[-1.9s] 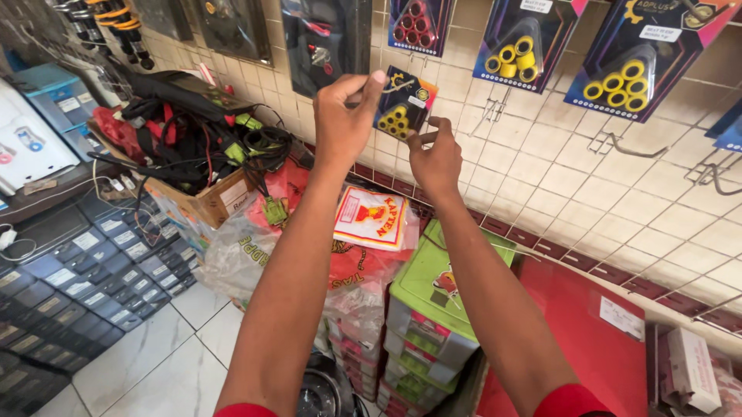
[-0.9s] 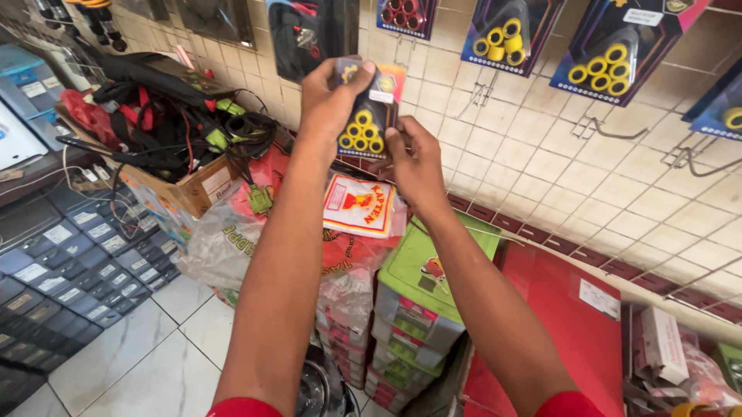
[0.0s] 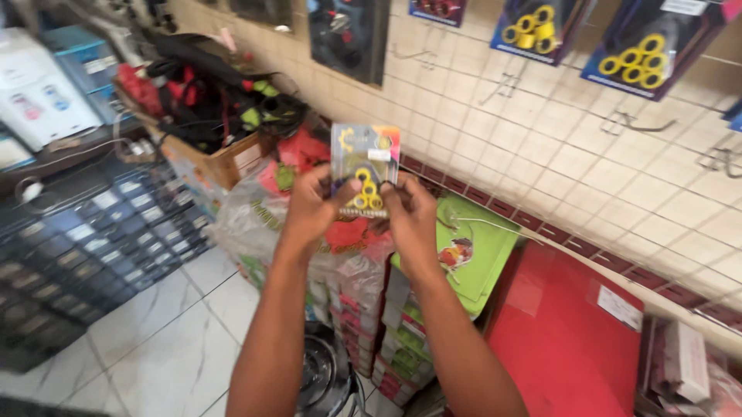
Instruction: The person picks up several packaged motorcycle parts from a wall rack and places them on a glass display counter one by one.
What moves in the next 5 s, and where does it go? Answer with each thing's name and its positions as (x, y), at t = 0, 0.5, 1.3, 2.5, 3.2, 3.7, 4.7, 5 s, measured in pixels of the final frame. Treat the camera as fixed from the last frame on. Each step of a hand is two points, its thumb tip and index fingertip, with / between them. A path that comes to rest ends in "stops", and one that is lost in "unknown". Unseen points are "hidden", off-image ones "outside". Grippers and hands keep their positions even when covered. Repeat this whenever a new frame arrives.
yellow roller weights pack: (365, 171) (334, 275) outside hidden hidden hidden hidden hidden
left hand: (359, 182)/(360, 176) (340, 290)/(335, 287) outside unknown
right hand: (385, 187)/(380, 182) (350, 291)/(350, 284) outside unknown

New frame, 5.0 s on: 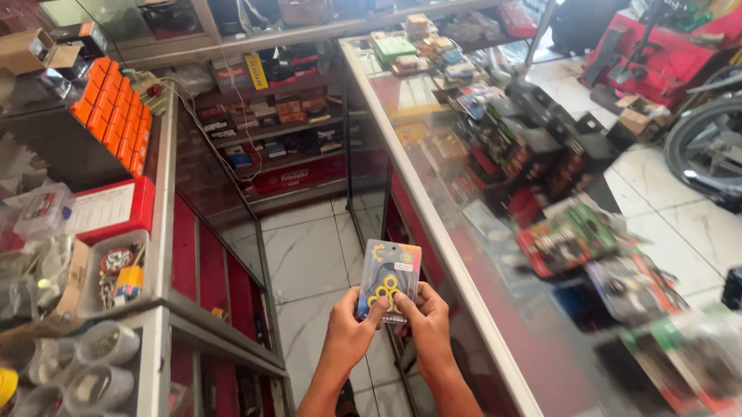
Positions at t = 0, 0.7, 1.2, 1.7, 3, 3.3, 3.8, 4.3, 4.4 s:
yellow roller weights pack: (390, 281) (336, 162) (350, 101) (381, 69) (410, 76) (416, 79) (422, 81) (423, 72) (422, 70)
left hand: (386, 298)/(379, 301) (330, 174)/(330, 181) (341, 109)/(344, 108) (374, 75)/(373, 56) (399, 65)/(407, 57) (400, 69)/(409, 63) (405, 74)/(410, 71) stops
right hand: (399, 293)/(397, 292) (340, 172)/(344, 171) (351, 110)/(363, 105) (373, 88)/(405, 64) (398, 89)/(417, 76) (410, 93)/(426, 79) (418, 95)/(434, 78) (412, 91)/(429, 73) (409, 88)/(426, 70)

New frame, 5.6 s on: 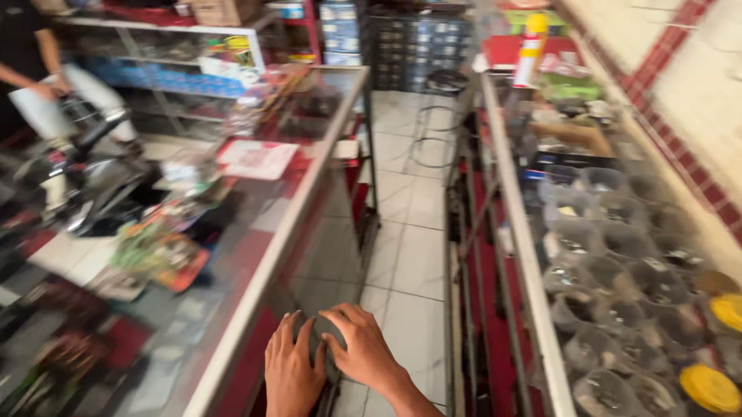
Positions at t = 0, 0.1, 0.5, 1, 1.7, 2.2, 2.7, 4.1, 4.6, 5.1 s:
grey blister pack with blue part: hidden hidden hidden outside outside outside outside outside (693, 98) (561, 155)
left hand: (320, 344)/(309, 317) (346, 334)/(336, 307) (425, 284)/(422, 258) (442, 194)/(445, 174) (528, 114)/(536, 94) (621, 53)/(633, 33) outside outside outside (558, 77)/(563, 79)
right hand: (325, 337)/(322, 315) (352, 324)/(349, 303) (432, 275)/(433, 260) (448, 189)/(454, 179) (537, 101)/(549, 90) (639, 35)/(660, 17) outside outside (654, 2)/(649, 7) (565, 82)/(569, 84)

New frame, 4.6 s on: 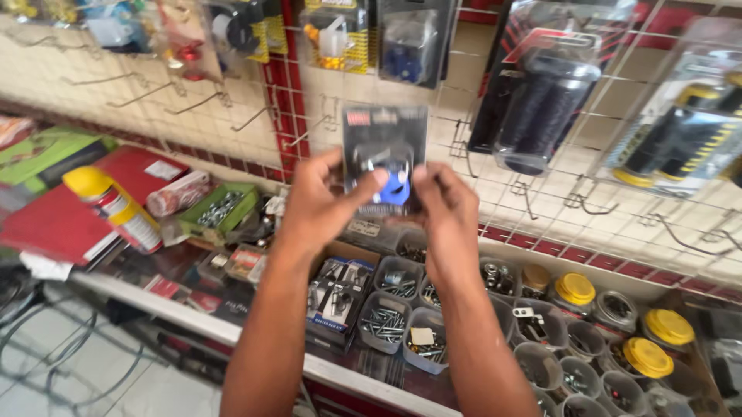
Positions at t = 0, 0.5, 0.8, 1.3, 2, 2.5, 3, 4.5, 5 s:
grey blister pack with blue part: (385, 162) (336, 281) (288, 330) outside outside hidden hidden hidden hidden
left hand: (383, 178)/(381, 159) (346, 297)/(344, 287) (299, 360)/(296, 354) outside unknown
right hand: (419, 171)/(406, 173) (357, 292)/(355, 283) (313, 348)/(307, 336) outside outside unknown

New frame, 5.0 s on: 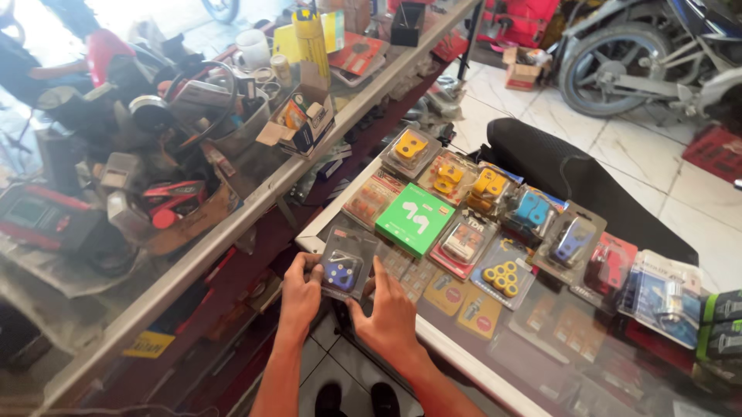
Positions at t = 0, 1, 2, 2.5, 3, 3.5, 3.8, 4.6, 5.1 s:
grey blister pack with blue part: (345, 262) (395, 231) (408, 210) (424, 206) (424, 206) hidden hidden hidden hidden
left hand: (320, 266)/(324, 262) (372, 228)/(374, 217) (392, 217)/(391, 200) (519, 274)/(530, 251) (637, 405)/(668, 385) outside outside outside unknown
right hand: (350, 302)/(377, 255) (388, 267)/(424, 238) (414, 254)/(439, 224) (526, 294)/(552, 279) outside outside outside outside unknown

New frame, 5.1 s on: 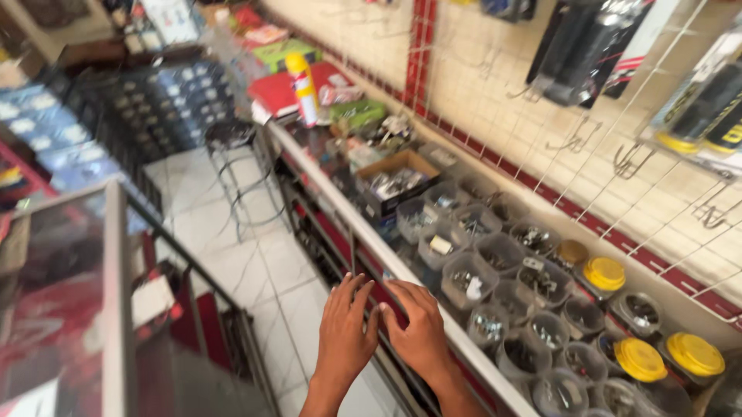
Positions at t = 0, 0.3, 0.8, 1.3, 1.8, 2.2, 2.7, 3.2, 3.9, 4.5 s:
grey blister pack with blue part: (506, 8) (506, 8) (506, 8) (506, 8) outside outside outside outside (390, 144) (339, 211)
left hand: (377, 309)/(369, 283) (397, 240)/(393, 213) (419, 145)/(421, 118) (450, 16)/outside (456, 6)/outside outside outside outside (380, 144)/(360, 60) (360, 211)/(312, 154)
right hand: (385, 306)/(387, 281) (406, 235)/(411, 214) (424, 148)/(433, 131) (453, 13)/outside outside outside outside outside (407, 124)/(399, 119) (370, 187)/(359, 183)

